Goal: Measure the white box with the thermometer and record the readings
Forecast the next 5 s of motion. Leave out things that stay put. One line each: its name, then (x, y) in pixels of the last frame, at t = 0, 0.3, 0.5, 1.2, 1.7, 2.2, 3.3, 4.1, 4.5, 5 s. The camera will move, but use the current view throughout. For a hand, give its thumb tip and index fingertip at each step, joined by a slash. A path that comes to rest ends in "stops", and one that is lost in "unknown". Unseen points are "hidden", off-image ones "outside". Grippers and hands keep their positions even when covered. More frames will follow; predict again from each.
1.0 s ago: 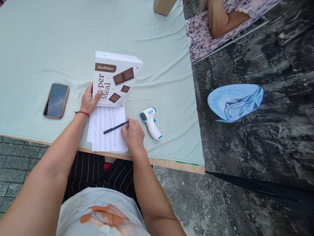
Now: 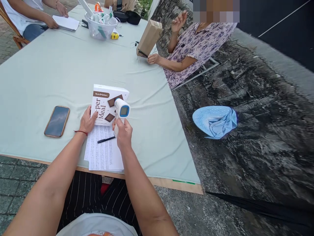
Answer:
white and blue infrared thermometer: (121, 115) (118, 114) (119, 113) (120, 113) (159, 143) (144, 138) stops
black pen: (107, 139) (107, 139) (107, 139) (107, 139) (107, 139) (107, 139) (147, 156) (132, 175) stops
left hand: (97, 112)/(96, 106) (98, 113)/(97, 106) (98, 113)/(97, 107) (98, 113)/(95, 106) (102, 117)/(95, 105) (101, 116)/(94, 105) (104, 126)/(92, 109) (108, 163)/(97, 141) stops
right hand: (118, 118)/(116, 124) (115, 116)/(114, 121) (116, 116)/(113, 119) (116, 116)/(114, 120) (152, 146)/(147, 149) (138, 144)/(142, 138) (128, 154)/(129, 155) (117, 167)/(116, 170) stops

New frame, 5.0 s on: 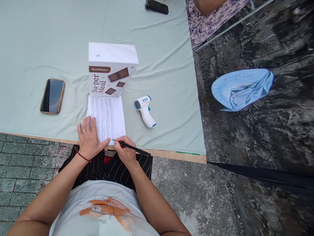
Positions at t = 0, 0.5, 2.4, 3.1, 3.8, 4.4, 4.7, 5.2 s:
white Super Meal box: (109, 73) (109, 73) (106, 77) (104, 75) (104, 77) (106, 78) (90, 65) (99, 71)
white and blue infrared thermometer: (145, 111) (145, 111) (145, 111) (126, 103) (109, 105) (114, 106) (142, 113) (142, 116)
black pen: (132, 147) (133, 147) (104, 117) stops
left hand: (109, 138)/(95, 117) (108, 138)/(94, 118) (100, 93)/(91, 74) (94, 85)/(94, 85) (93, 88)/(93, 84) (98, 93)/(92, 82) (92, 90)/(76, 74) (93, 90)/(80, 74)
right hand: (118, 141)/(116, 145) (118, 141)/(117, 145) (116, 117)/(113, 112) (125, 107)/(120, 112) (108, 105)/(105, 110) (112, 109)/(111, 112) (139, 117)/(133, 118) (138, 121)/(144, 116)

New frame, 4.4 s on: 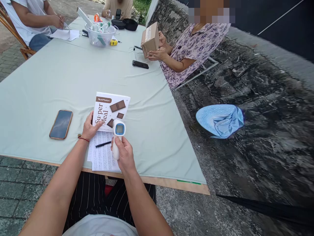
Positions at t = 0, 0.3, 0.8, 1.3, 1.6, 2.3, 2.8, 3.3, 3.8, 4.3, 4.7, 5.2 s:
white Super Meal box: (110, 113) (100, 104) (105, 107) (110, 109) stops
white and blue infrared thermometer: (118, 136) (141, 143) (141, 144) (145, 149) stops
black pen: (107, 143) (107, 143) (107, 143) (108, 142) (112, 142) (138, 178) (134, 177) stops
left hand: (103, 122)/(97, 112) (97, 119)/(85, 106) (98, 118)/(89, 106) (99, 128)/(92, 116) (99, 157)/(97, 142) (110, 167)/(106, 161) stops
right hand: (116, 136)/(114, 139) (138, 145)/(134, 145) (138, 148)/(144, 143) (119, 140)/(114, 135) (123, 147)/(121, 148) (121, 169)/(120, 173) (119, 169)/(117, 173) (119, 170)/(118, 174) (120, 169)/(118, 173) stops

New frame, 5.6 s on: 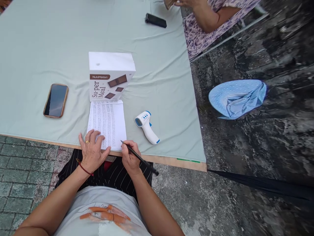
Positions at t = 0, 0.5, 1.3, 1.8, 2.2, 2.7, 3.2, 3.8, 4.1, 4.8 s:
white and blue infrared thermometer: (147, 127) (147, 127) (127, 104) (119, 88) (118, 88) (122, 94) (133, 126) (137, 130) (140, 132) (151, 127)
black pen: (139, 157) (105, 121) stops
left hand: (108, 147)/(105, 140) (98, 99)/(87, 85) (95, 91)/(94, 85) (95, 91)/(95, 86) (96, 91)/(95, 86) (96, 93)/(94, 85) (101, 100)/(93, 86) stops
right hand: (124, 145)/(122, 143) (117, 121)/(115, 114) (125, 104)/(120, 110) (114, 90)/(112, 96) (113, 89)/(112, 96) (119, 97)/(116, 102) (131, 129)/(125, 131) (134, 133)/(126, 133) (137, 135)/(131, 130) (127, 125)/(124, 117)

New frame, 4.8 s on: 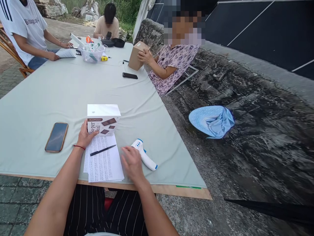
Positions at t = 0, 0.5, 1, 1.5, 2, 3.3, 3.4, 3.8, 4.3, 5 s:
black pen: (103, 150) (114, 152) (141, 184) (132, 188) (130, 187) (132, 188) (131, 187) (134, 188) (135, 188) (136, 188)
left hand: (98, 131)/(92, 120) (89, 153)/(85, 139) (106, 174)/(105, 168) (108, 176)/(105, 169) (109, 177)/(105, 169) (109, 177)/(106, 169) (108, 177)/(105, 169) (109, 177)/(106, 169) (109, 177)/(106, 169) (106, 176)/(105, 169)
right hand: (124, 155)/(121, 146) (121, 157)/(120, 158) (123, 175)/(123, 175) (118, 181)/(117, 185) (118, 180)/(117, 185) (119, 180)/(118, 185) (119, 180)/(119, 186) (119, 180)/(119, 185) (120, 181)/(120, 185) (126, 172)/(124, 168)

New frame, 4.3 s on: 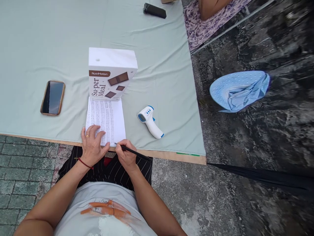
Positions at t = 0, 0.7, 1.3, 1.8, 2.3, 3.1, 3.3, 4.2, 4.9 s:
white Super Meal box: (109, 77) (109, 77) (107, 78) (105, 71) (105, 72) (105, 73) (105, 72) (106, 72) (111, 78)
white and blue infrared thermometer: (150, 122) (150, 122) (150, 122) (142, 109) (134, 105) (117, 96) (123, 99) (141, 112) (147, 121)
black pen: (133, 151) (136, 152) (107, 117) (105, 114) stops
left hand: (107, 141)/(105, 135) (105, 141)/(104, 134) (100, 94)/(92, 78) (92, 82)/(91, 80) (92, 83)/(91, 81) (93, 83)/(91, 81) (93, 83)/(92, 81) (99, 86)/(91, 78) (98, 90)/(88, 78)
right hand: (119, 145)/(118, 148) (126, 138)/(123, 134) (120, 119)/(120, 112) (137, 115)/(138, 115) unknown

